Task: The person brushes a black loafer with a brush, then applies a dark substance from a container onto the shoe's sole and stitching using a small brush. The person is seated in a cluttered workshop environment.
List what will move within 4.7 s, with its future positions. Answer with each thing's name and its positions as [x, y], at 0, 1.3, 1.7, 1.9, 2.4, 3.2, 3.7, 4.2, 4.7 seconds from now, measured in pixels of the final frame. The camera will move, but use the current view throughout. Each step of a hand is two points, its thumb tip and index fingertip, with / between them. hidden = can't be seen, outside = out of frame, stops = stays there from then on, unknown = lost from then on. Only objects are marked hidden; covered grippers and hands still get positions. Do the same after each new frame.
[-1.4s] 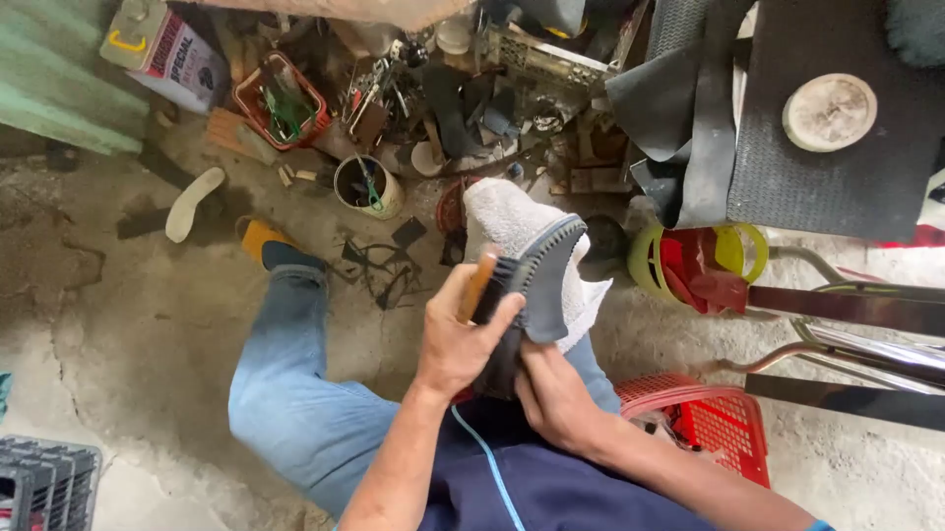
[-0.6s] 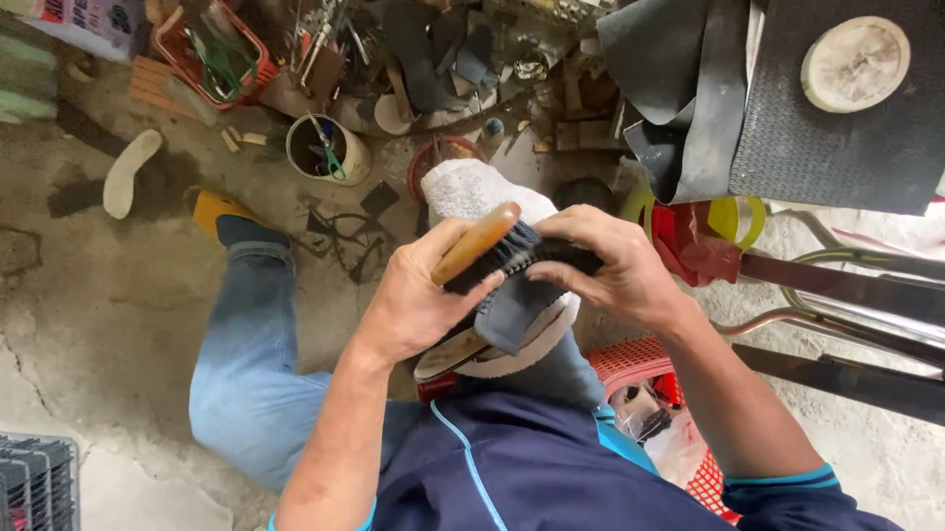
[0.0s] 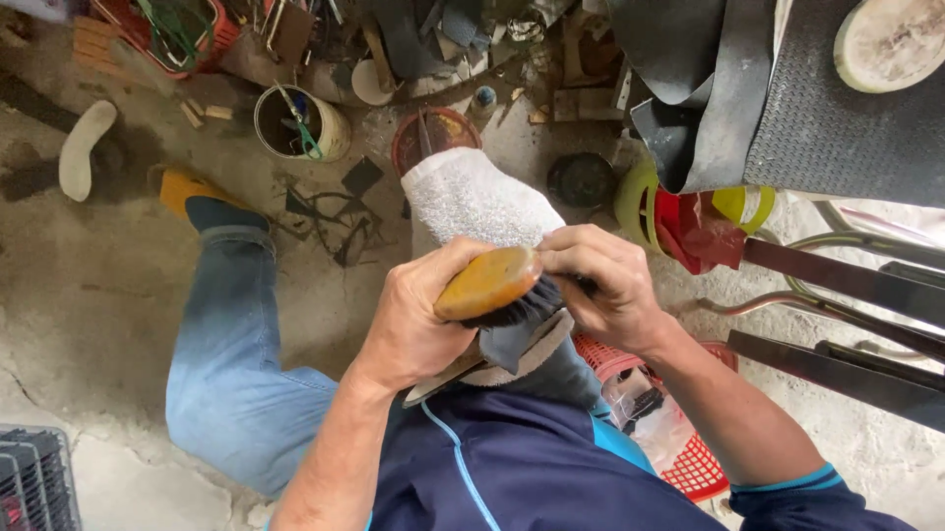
black loafer: [509, 342] [521, 340] [459, 432] [438, 445] [425, 489] [446, 515] [458, 523] [419, 482] [422, 477]
wooden shoe brush: [495, 288] [424, 284] [362, 371] [334, 413] [350, 475] [367, 486] [383, 496] [296, 459] [298, 453]
left hand: [478, 308]/[504, 268] [498, 309]/[479, 276] [419, 417]/[406, 354] [407, 442]/[380, 378] [428, 499]/[371, 409] [433, 517]/[398, 420] [451, 524]/[411, 432] [355, 502]/[343, 408] [355, 492]/[358, 406]
right hand: [542, 274]/[536, 268] [551, 269]/[544, 231] [469, 336]/[446, 282] [447, 371]/[418, 254] [433, 501]/[380, 358] [444, 517]/[412, 419] [448, 519]/[423, 426] outside/[387, 385] outside/[389, 377]

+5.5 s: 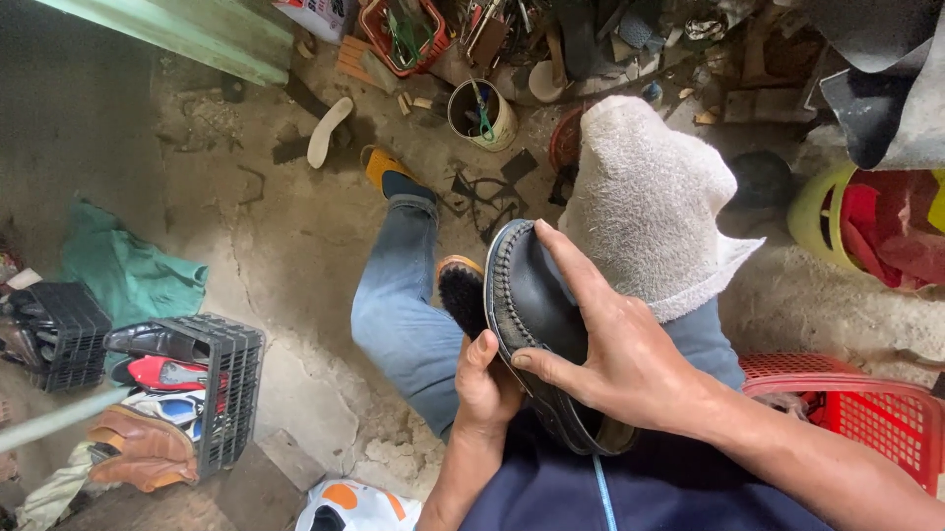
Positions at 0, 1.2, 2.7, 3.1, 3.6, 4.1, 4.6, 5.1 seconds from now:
black loafer: [549, 333] [655, 216] [635, 298] [660, 255] [644, 305] [666, 305] [686, 312] [674, 231]
wooden shoe brush: [461, 295] [493, 232] [522, 274] [529, 308] [560, 210] [596, 223] [611, 236] [551, 225]
left hand: [490, 331]/[520, 298] [487, 243]/[482, 207] [526, 304]/[505, 265] [542, 332]/[542, 289] [577, 234]/[566, 187] [598, 248]/[597, 202] [608, 267]/[605, 217] [548, 255]/[534, 210]
right hand: [518, 358]/[542, 224] [642, 306]/[652, 285] [564, 315]/[592, 313] [589, 326]/[577, 303] [695, 230]/[631, 199] [728, 227]/[645, 200] [712, 245]/[661, 205] [640, 253]/[637, 200]

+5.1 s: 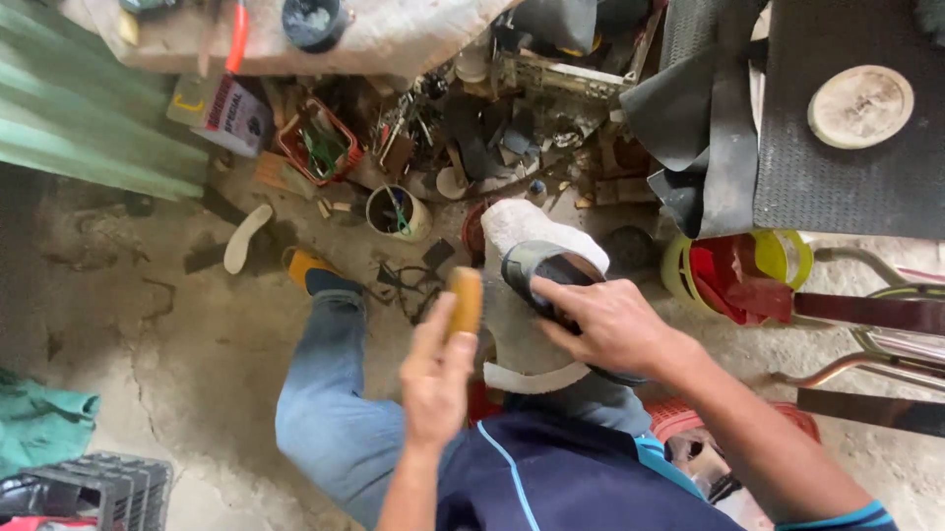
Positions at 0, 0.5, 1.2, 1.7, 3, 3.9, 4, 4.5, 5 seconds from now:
black loafer: [564, 302] [604, 296] [590, 315] [558, 303] [519, 399] [523, 396] [524, 396] [524, 399] [517, 405]
wooden shoe brush: [464, 310] [491, 338] [509, 399] [477, 379] [450, 361] stops
left hand: [465, 337]/[448, 298] [490, 358]/[484, 315] [501, 420]/[510, 374] [528, 411]/[482, 334] [471, 407]/[484, 334] [481, 406]/[486, 339] [481, 406]/[489, 342] [482, 405]/[490, 349] [476, 399]/[487, 345]
right hand: [541, 324]/[532, 281] [520, 349]/[533, 336] [596, 339]/[583, 325] [612, 307]/[581, 299] [522, 381]/[570, 251] [493, 372]/[539, 253] [492, 375]/[527, 261] [493, 370]/[523, 265] [493, 385]/[525, 266]

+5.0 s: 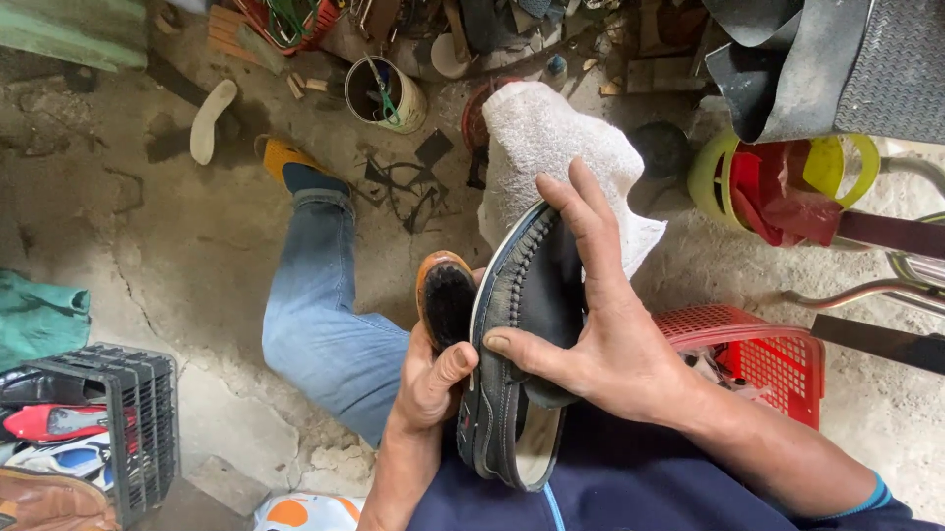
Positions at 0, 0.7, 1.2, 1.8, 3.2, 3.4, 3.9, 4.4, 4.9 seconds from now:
black loafer: [520, 347] [535, 313] [573, 252] [590, 243] stops
wooden shoe brush: [447, 302] [466, 290] [439, 261] outside hidden hidden outside outside hidden
black printed polish tin lid: hidden hidden outside outside hidden outside outside [286, 261] [348, 351]
round shoe polish tin: hidden hidden outside outside outside outside outside [290, 269] [353, 354]
left hand: [472, 348]/[487, 274] [498, 332]/[499, 263] [475, 256]/[473, 253] [407, 282]/[392, 200] [277, 324]/[287, 314] [280, 323]/[284, 311] [273, 317]/[277, 308] [330, 296]/[309, 249] [339, 362]/[337, 311]
right hand: [492, 340]/[545, 182] [514, 326]/[589, 151] [534, 240]/[568, 125] [506, 65]/outside unknown

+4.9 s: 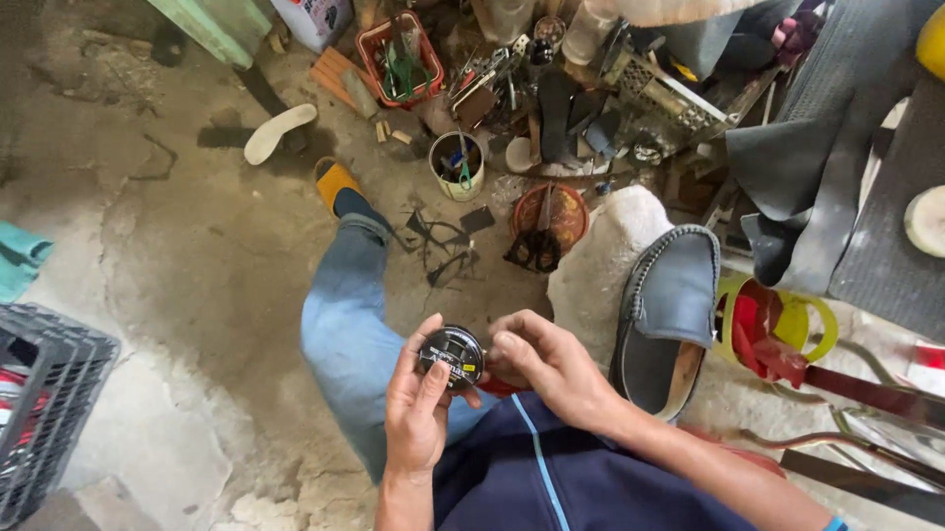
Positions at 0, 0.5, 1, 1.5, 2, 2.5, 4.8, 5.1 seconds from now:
black printed polish tin lid: [449, 357] [472, 373] [483, 378] [471, 379] [474, 379] [487, 380] outside outside
round shoe polish tin: [450, 361] [473, 374] [488, 379] [475, 379] [478, 378] [488, 378] outside outside
left hand: [445, 363]/[438, 319] [473, 389]/[448, 339] [520, 397]/[469, 342] [516, 402]/[459, 344] [518, 407]/[458, 348] [530, 396]/[470, 354] unknown
right hand: [500, 341]/[493, 337] [514, 360]/[507, 370] [520, 358]/[519, 368] [520, 386]/[510, 373] [525, 377]/[516, 374] [530, 378]/[509, 344] [792, 297]/[799, 282] [741, 296]/[726, 287]

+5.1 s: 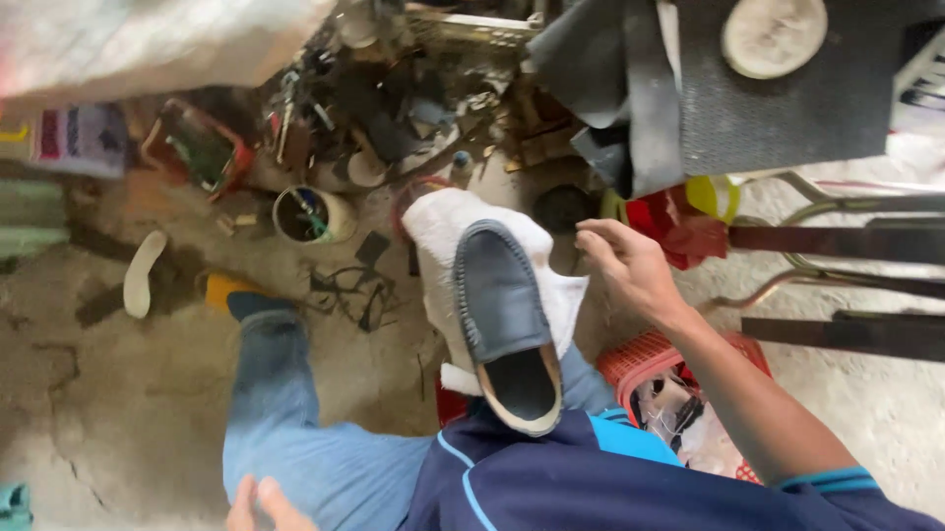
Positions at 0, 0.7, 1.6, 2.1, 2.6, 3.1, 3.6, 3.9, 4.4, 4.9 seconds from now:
black loafer: [508, 327] [503, 353] [398, 434] [405, 69] outside outside outside stops
dark round container: [563, 209] [563, 209] [563, 209] [563, 209] [563, 209] [563, 209] [563, 209] [547, 201] [418, 147] [382, 422]
small green-handled brush: [309, 214] [309, 214] [309, 214] [309, 214] [309, 214] [309, 214] [309, 214] [312, 209] [140, 422] outside
left hand: [261, 483]/[248, 478] [383, 447]/[400, 398] [400, 518]/[318, 445] [297, 473]/[259, 468] [315, 457]/[271, 464] [321, 321]/[315, 322] [320, 216]/[314, 228] [330, 222]/[324, 227] [195, 437]/[211, 424] outside
right hand: [585, 237]/[576, 229] [541, 352]/[522, 295] [467, 489]/[452, 455] [450, 217]/[469, 205] unknown

